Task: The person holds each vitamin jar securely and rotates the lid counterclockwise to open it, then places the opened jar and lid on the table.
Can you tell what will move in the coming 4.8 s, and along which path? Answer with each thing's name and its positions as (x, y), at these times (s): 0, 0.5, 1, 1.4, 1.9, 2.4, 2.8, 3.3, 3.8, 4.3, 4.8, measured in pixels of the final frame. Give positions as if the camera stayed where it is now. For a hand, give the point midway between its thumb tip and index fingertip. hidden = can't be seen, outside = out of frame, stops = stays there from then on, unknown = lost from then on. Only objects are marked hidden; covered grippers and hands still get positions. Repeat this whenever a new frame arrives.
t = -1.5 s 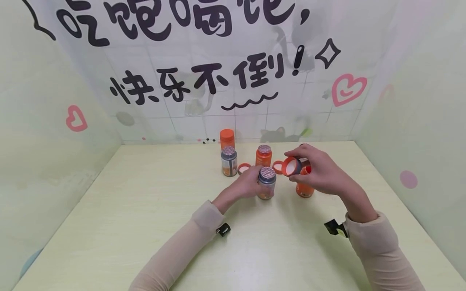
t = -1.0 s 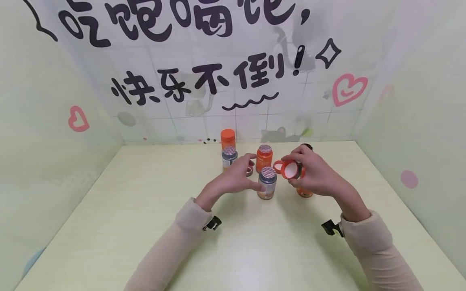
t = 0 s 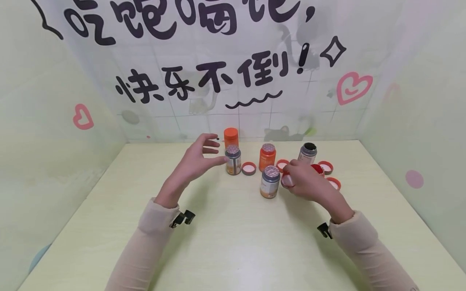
gray lid with orange rim: (288, 180) (284, 187) (283, 189) (288, 191) stops
orange vitamin jar: (232, 142) (232, 142) (232, 142) (232, 142) (232, 142) (233, 141) (224, 144) (208, 145) (223, 159) (248, 173) (260, 177)
orange jar lid: (231, 133) (231, 133) (231, 133) (231, 133) (231, 133) (231, 133) (223, 130) (211, 130) (227, 143) (256, 160) (270, 168)
left hand: (216, 147) (217, 145) (216, 145) (210, 141) (213, 134) (225, 137) (218, 134) (207, 135) (224, 150) (253, 171) (264, 180)
right hand: (277, 181) (274, 187) (274, 186) (281, 175) (274, 175) (269, 172) (266, 171) (261, 174) (262, 175) (260, 170) (257, 166)

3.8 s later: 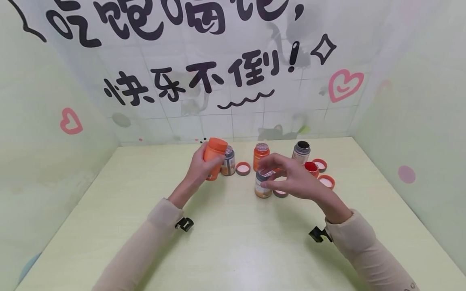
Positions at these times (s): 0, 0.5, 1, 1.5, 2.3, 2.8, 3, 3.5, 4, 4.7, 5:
orange vitamin jar: (213, 162) (239, 176) (250, 180) (253, 186) (253, 186) (252, 188) (253, 189) (257, 192) (255, 191) stops
orange jar lid: (218, 145) (246, 162) (260, 170) (263, 176) (262, 176) (262, 178) (263, 178) (267, 182) (264, 181) stops
left hand: (216, 152) (245, 172) (256, 181) (260, 186) (255, 183) (258, 187) (258, 188) (263, 195) (260, 190) (258, 187) (258, 186)
right hand: (254, 176) (252, 171) (249, 167) (243, 174) (241, 174) (240, 175) (240, 178) (245, 186) (244, 185) (245, 180) (245, 179)

